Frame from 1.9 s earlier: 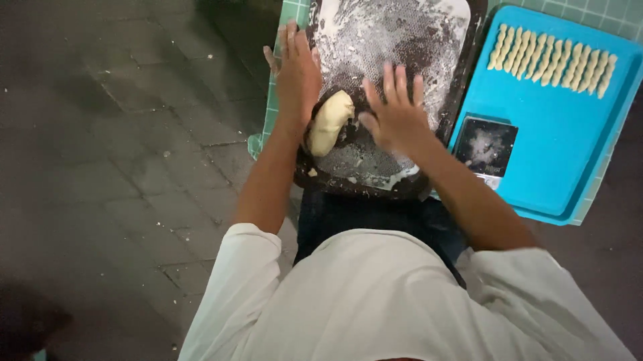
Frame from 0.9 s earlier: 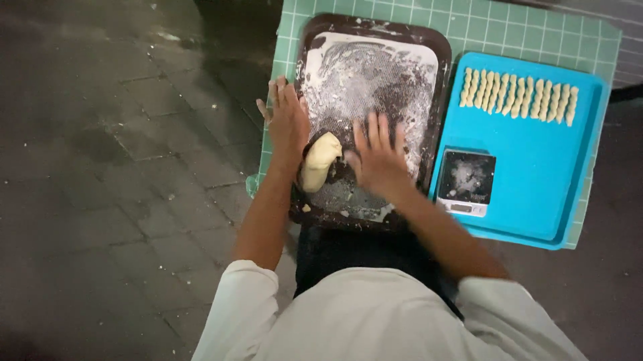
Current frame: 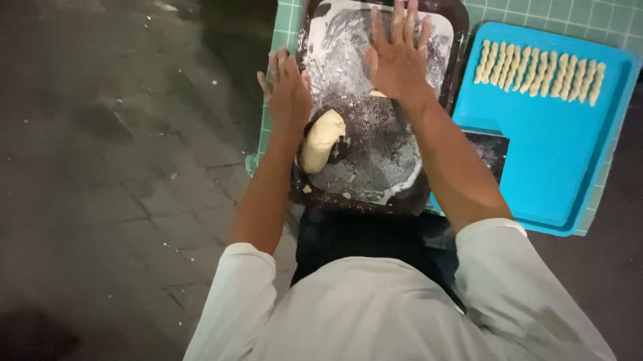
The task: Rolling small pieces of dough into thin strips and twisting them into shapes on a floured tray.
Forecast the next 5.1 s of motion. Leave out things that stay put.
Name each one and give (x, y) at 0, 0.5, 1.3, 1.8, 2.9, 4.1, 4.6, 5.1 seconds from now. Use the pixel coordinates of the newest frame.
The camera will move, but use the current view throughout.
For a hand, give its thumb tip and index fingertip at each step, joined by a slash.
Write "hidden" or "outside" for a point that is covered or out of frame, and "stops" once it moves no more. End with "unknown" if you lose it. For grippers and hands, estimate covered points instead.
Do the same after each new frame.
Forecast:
thin dough strip: (380, 94) (377, 97) (382, 75) (390, 139) (376, 88) (391, 112) (393, 122) (385, 121)
right hand: (361, 47)/(375, 7) (360, 56)/(373, 16) (371, 31)/outside (359, 158)/(375, 124) (359, 42)/(370, 10) (349, 105)/(364, 70) (349, 126)/(365, 84) (391, 93)/(401, 48)

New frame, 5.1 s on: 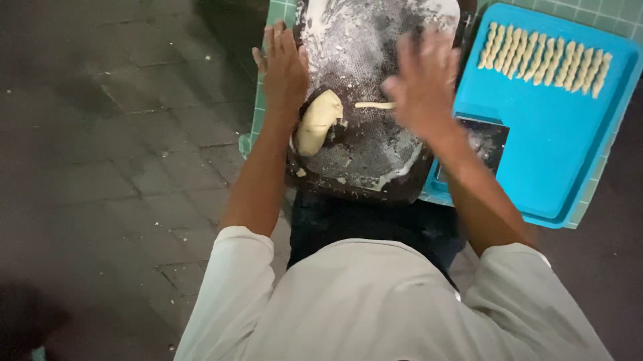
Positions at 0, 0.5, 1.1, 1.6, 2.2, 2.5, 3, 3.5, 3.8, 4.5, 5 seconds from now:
thin dough strip: (384, 105) (374, 76) (390, 82) (389, 80) (385, 83) (387, 82) (388, 81) (385, 82) (385, 82) (382, 79) (364, 74)
right hand: (392, 76)/(404, 28) (357, 34)/outside (418, 26)/outside (416, 79)/(416, 79) (402, 110)/(399, 105) (430, 90)/(416, 87) (442, 86)/(426, 76) (342, 122)/(334, 116) (351, 109)/(342, 103) (348, 59)/(359, 19) (344, 29)/outside

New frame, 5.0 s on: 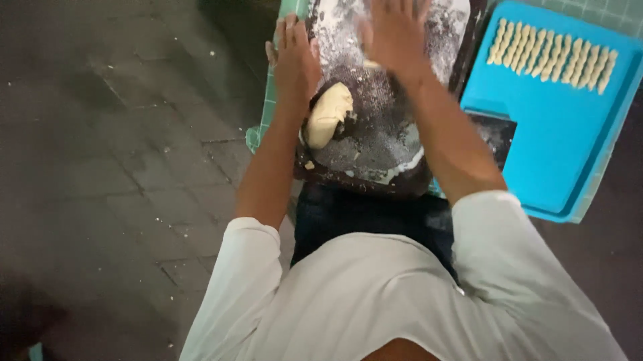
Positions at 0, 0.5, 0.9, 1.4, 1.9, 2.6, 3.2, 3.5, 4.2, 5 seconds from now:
thin dough strip: (376, 65) (397, 61) (398, 63) (391, 64) (391, 64) (381, 61) (388, 80) (390, 82) (372, 59) (385, 86)
right hand: (358, 19)/outside (435, 8)/outside (426, 66)/(424, 59) (440, 71)/(435, 68) (335, 109)/(339, 107) (380, 30)/outside (412, 75)/(422, 32) (415, 80)/(417, 58) (372, 46)/(378, 14) (398, 82)/(399, 84)

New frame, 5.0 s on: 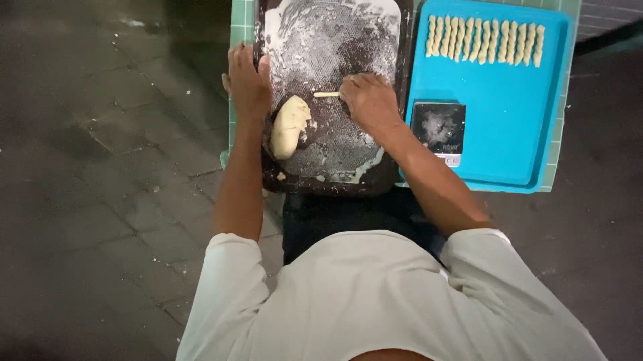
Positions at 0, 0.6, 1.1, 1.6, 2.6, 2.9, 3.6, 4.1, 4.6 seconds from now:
thin dough strip: (337, 94) (370, 98) (374, 102) (385, 105) (392, 109) (391, 108) (384, 113) (380, 115) (380, 118)
left hand: (263, 58)/(252, 47) (334, 92)/(344, 82) (360, 113)/(360, 98) (377, 117)/(378, 105) (376, 122)/(379, 114) (373, 121)/(379, 112) (369, 118)/(367, 104) (366, 118)/(365, 109) (364, 114)/(367, 109)
right hand: (346, 89)/(348, 90) (380, 88)/(372, 83) (377, 107)/(380, 90) (393, 100)/(396, 92) (402, 105)/(398, 100) (405, 101)/(400, 95) (389, 118)/(389, 107) (391, 115)/(391, 108) (396, 110)/(389, 114)

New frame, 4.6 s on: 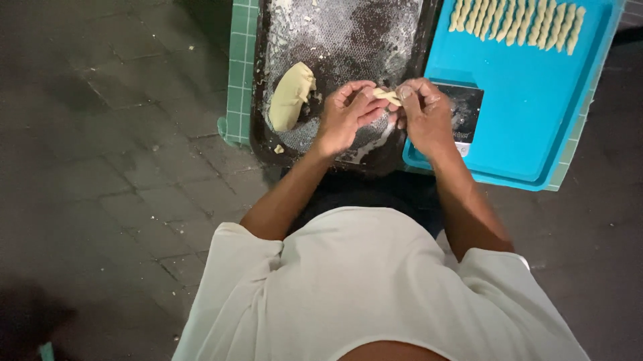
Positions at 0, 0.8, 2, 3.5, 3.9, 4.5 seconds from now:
thin dough strip: (387, 96) (387, 100) (418, 99) (576, 36) stops
left hand: (370, 90)/(374, 84) (372, 99)/(373, 92) (411, 95)/(414, 89) unknown
right hand: (405, 89)/(397, 93) (404, 96)/(402, 92) (450, 107)/(445, 103) (592, 52)/(595, 51) (598, 61)/(595, 51) (603, 60)/(602, 49)

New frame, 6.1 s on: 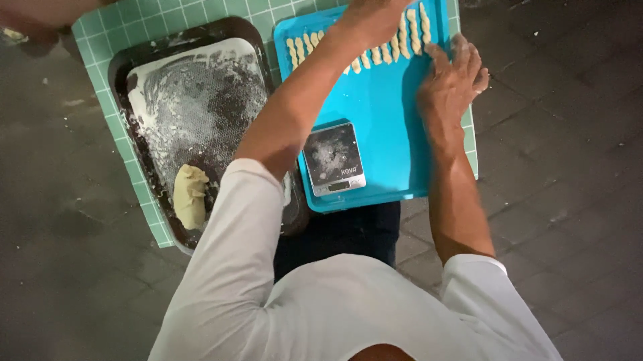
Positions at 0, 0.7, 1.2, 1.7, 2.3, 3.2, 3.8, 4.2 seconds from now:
small dough piece: hidden hidden hidden hidden (207, 185) (233, 193) (208, 182) (208, 182)
left hand: (379, 17)/outside (174, 168)/(173, 149) (155, 205)/(150, 189) (211, 194)/(176, 180) (192, 190)/(170, 181) (217, 198)/(220, 187) (131, 225)/(135, 211) (187, 202)/(181, 200)
right hand: (440, 60)/(429, 48) (368, 166)/(365, 164) (264, 184)/(262, 183) (181, 196)/(163, 182) (213, 199)/(208, 192) (233, 198)/(231, 188) (235, 177)/(229, 176) (206, 197)/(203, 199)

